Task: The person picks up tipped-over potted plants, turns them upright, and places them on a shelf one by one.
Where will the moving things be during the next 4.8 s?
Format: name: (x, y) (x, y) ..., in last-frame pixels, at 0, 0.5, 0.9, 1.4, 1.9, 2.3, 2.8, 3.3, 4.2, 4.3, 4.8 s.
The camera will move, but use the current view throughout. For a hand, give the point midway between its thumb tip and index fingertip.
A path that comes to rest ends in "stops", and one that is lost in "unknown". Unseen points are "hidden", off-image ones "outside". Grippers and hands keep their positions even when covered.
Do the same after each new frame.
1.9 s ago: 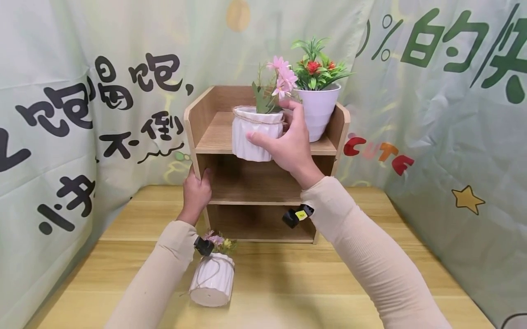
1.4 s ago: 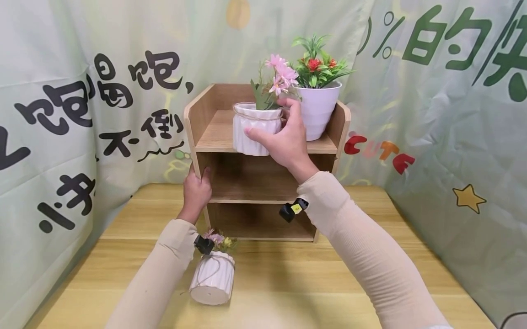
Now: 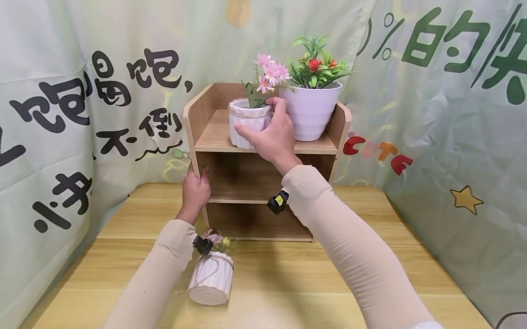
small white pot with pink flowers: (251, 116) (251, 115) (251, 115) (253, 114) (255, 112) (258, 110) stops
right hand: (257, 113) (254, 114) (250, 117) (244, 120) (247, 121) (246, 121) (246, 120) (251, 122) (290, 123) (296, 124) (335, 129)

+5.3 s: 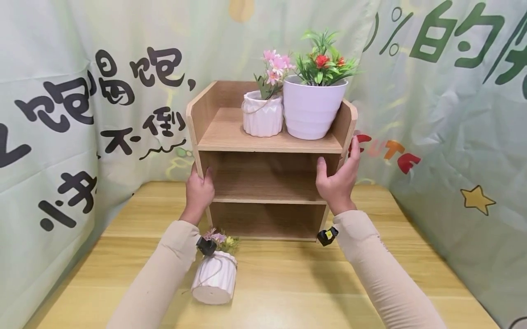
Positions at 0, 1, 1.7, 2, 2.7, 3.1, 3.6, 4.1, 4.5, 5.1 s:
left hand: (211, 164) (211, 164) (211, 169) (210, 177) (214, 203) (218, 223) (225, 242) (228, 252) (226, 255) (229, 258)
right hand: (344, 147) (341, 157) (340, 158) (340, 158) (340, 158) (340, 158) (340, 159) (340, 162) stops

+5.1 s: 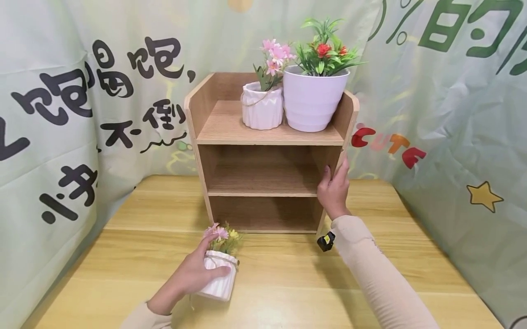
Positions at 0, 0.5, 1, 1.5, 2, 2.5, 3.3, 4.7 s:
small white pot with pink and yellow flowers: (217, 268) (220, 263) (220, 256) (217, 243) (214, 223) (216, 206) (223, 172) (223, 122)
left hand: (229, 252) (229, 247) (223, 241) (218, 233) (214, 214) (216, 199) (223, 161) (228, 105)

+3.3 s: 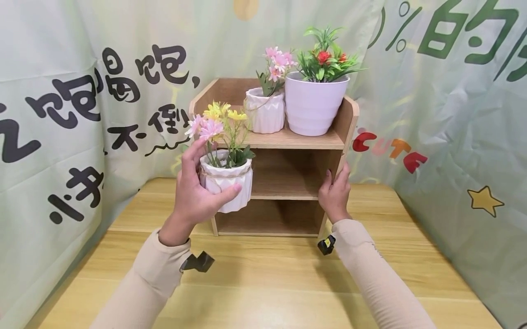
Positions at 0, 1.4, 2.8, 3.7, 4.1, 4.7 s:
small white pot with pink and yellow flowers: (226, 174) (227, 125) (229, 113) (224, 107) stops
left hand: (226, 163) (231, 109) (245, 100) (238, 95) stops

